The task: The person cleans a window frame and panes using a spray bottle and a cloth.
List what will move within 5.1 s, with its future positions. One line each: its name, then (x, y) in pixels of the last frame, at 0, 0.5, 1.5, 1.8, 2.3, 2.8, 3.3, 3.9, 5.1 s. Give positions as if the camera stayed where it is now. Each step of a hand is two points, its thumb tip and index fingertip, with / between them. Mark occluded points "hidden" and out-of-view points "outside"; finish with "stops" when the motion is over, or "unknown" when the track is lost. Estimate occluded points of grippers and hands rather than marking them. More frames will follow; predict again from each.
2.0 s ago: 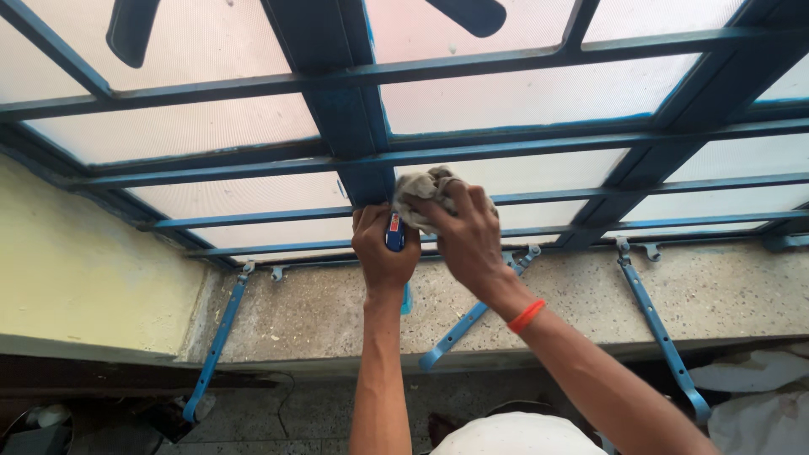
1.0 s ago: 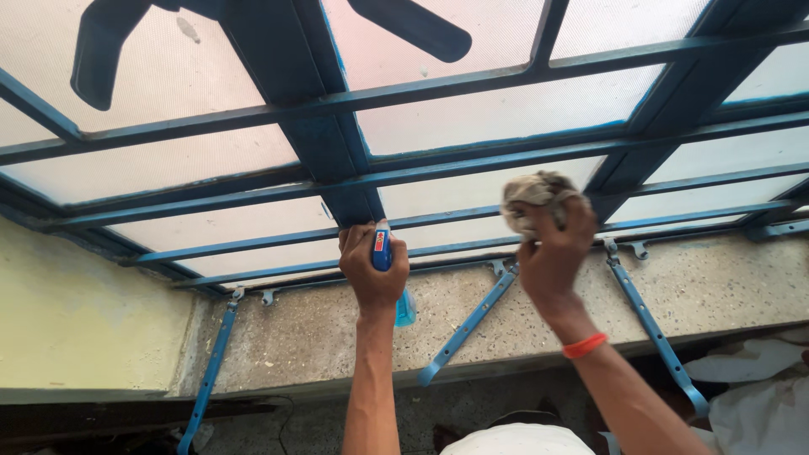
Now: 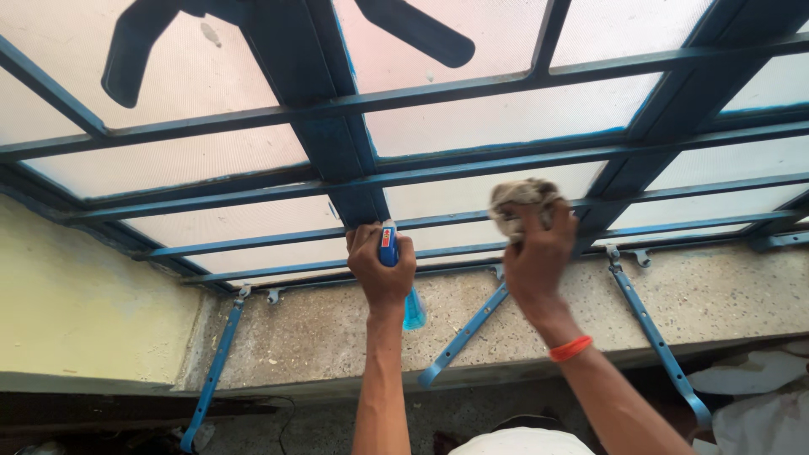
blue spray bottle: (391, 254) (398, 255) (351, 264) (335, 263) (338, 262) (354, 263) (406, 254) stops
crumpled beige cloth: (525, 207) (433, 219) (391, 222) (377, 233) (393, 231) (543, 204) (441, 213) (591, 193) (554, 196)
left hand: (398, 237)/(395, 232) (412, 237)/(402, 229) (362, 242)/(353, 231) (345, 237)/(337, 230) (345, 244)/(339, 228) (361, 241)/(350, 234) (415, 237)/(405, 224) (414, 239)/(408, 225) (412, 243)/(408, 226)
right hand: (516, 234)/(510, 202) (441, 244)/(413, 223) (403, 238)/(382, 226) (378, 258)/(354, 224) (408, 237)/(388, 220) (549, 216)/(550, 191) (426, 235)/(418, 211) (572, 194)/(620, 174) (550, 206)/(572, 181)

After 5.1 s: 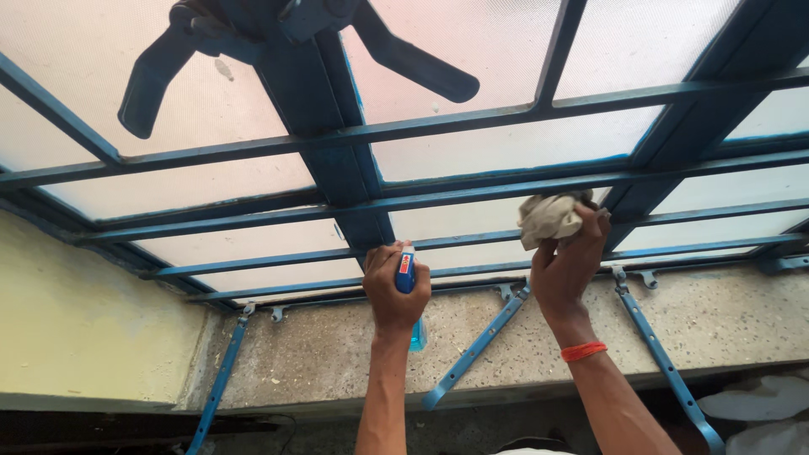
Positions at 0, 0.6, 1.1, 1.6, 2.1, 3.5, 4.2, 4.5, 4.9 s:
crumpled beige cloth: (555, 219) (522, 231) (478, 239) (573, 223) (595, 213) (524, 307) (520, 341) (569, 266) (524, 223)
right hand: (552, 228)/(573, 205) (517, 233)/(534, 227) (480, 248)/(494, 244) (561, 229)/(607, 204) (581, 210)/(619, 201) (535, 305)/(530, 279) (522, 332)/(524, 313) (598, 270)/(635, 238) (507, 237)/(555, 208)

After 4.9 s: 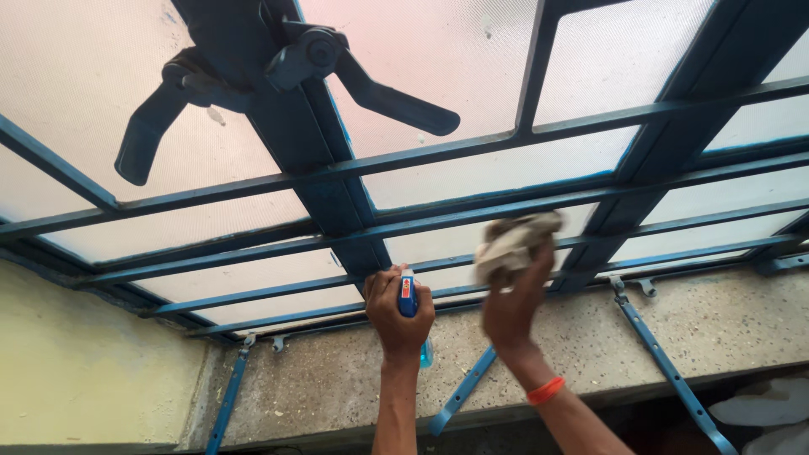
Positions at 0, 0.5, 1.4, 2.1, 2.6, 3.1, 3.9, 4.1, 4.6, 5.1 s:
crumpled beige cloth: (514, 246) (553, 239) (592, 243) (484, 260) (524, 250) (521, 252) (501, 257) (573, 244) (428, 266) (559, 247)
right hand: (499, 261)/(544, 230) (544, 257)/(550, 228) (585, 257)/(573, 251) (472, 273)/(474, 249) (515, 260)/(517, 238) (529, 257)/(515, 236) (497, 262)/(492, 238) (589, 245)/(577, 224) (426, 281)/(420, 254) (576, 254)/(561, 228)

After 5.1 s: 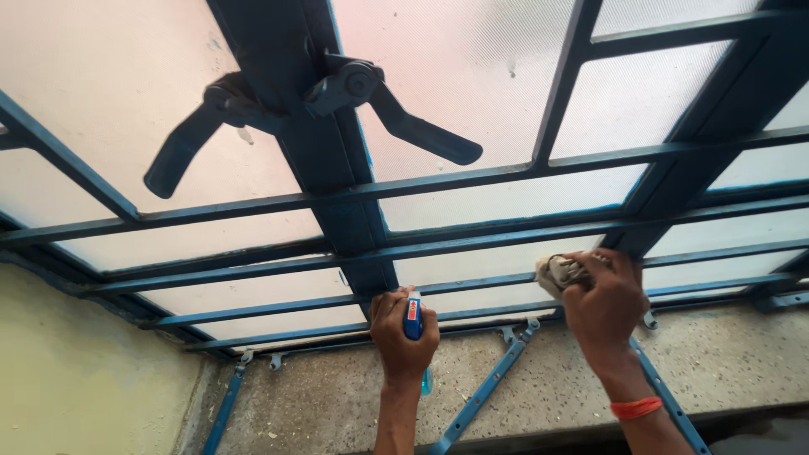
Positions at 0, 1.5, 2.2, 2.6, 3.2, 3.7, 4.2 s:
blue spray bottle: (413, 325) (414, 323) (416, 329) (391, 338) (416, 328) (423, 328) (425, 329)
crumpled beige cloth: (568, 276) (438, 291) (495, 286) (441, 293) (433, 288) (584, 269) (446, 290)
left hand: (423, 307)/(416, 293) (425, 307)/(412, 295) (422, 312)/(414, 290) (398, 322)/(386, 310) (427, 309)/(412, 297) (428, 308)/(416, 287) (435, 310)/(423, 296)
right hand: (584, 283)/(571, 257) (442, 305)/(439, 280) (484, 304)/(500, 273) (453, 309)/(444, 278) (440, 301)/(435, 275) (606, 286)/(602, 252) (455, 301)/(444, 282)

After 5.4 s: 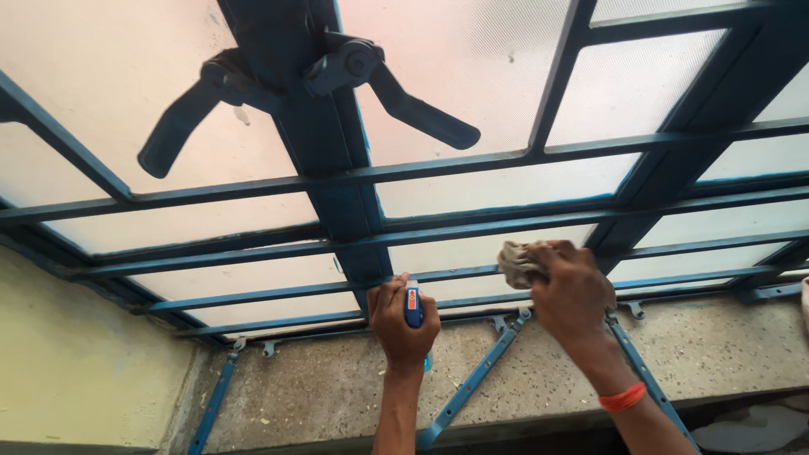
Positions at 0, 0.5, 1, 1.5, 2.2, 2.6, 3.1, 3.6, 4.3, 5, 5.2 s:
blue spray bottle: (413, 312) (417, 309) (418, 311) (419, 312) (421, 311) (421, 311) (420, 310) (420, 310) (422, 311) (436, 296) (427, 301)
crumpled beige cloth: (528, 264) (468, 272) (491, 274) (527, 267) (494, 272) (479, 273) (541, 266) (490, 270) (451, 270) (484, 277) (477, 276)
left hand: (420, 294)/(410, 277) (420, 294)/(411, 278) (426, 293)/(411, 277) (425, 295)/(414, 279) (429, 292)/(416, 281) (427, 294)/(414, 278) (427, 294)/(412, 279) (426, 293)/(415, 284) (438, 294)/(415, 282) (448, 284)/(432, 277) (441, 281)/(424, 275)
right hand: (541, 275)/(533, 252) (481, 279)/(468, 262) (490, 281)/(476, 263) (542, 280)/(530, 256) (501, 276)/(493, 258) (491, 284)/(478, 260) (546, 283)/(543, 254) (494, 284)/(487, 262) (440, 283)/(440, 269) (481, 282)/(466, 266) (473, 285)/(455, 268)

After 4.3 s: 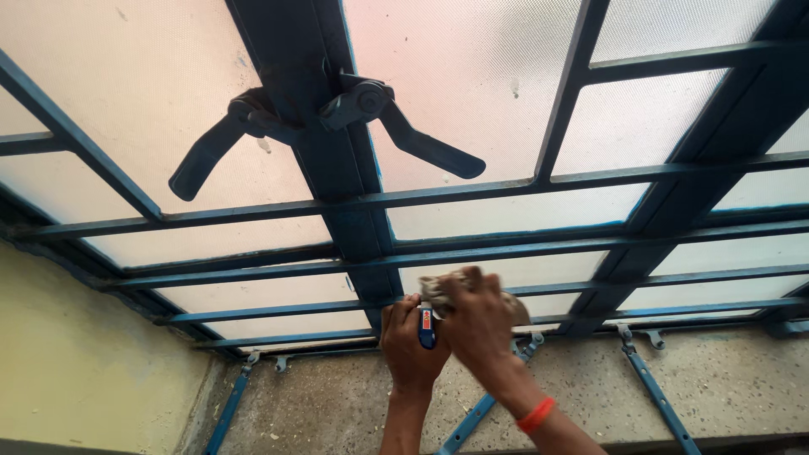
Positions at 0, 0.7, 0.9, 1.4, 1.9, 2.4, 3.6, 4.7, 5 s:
blue spray bottle: (427, 332) (442, 318) (433, 322) (433, 324) (428, 322) (432, 336) (428, 346) (448, 322) (482, 306)
crumpled beige cloth: (458, 292) (491, 300) (484, 299) (538, 295) (562, 292) (463, 296) (551, 294) (561, 278) (553, 288)
left hand: (444, 316)/(422, 303) (454, 306)/(438, 299) (447, 303)/(431, 297) (444, 307)/(435, 299) (438, 305)/(429, 297) (444, 318)/(438, 302) (437, 327)/(427, 302) (459, 301)/(457, 300) (494, 287)/(487, 296)
right hand: (446, 304)/(447, 291) (488, 304)/(473, 288) (479, 308)/(462, 290) (512, 295)/(524, 277) (555, 303)/(547, 272) (456, 313)/(443, 286) (540, 304)/(550, 275) (549, 278)/(559, 263) (542, 309)/(522, 288)

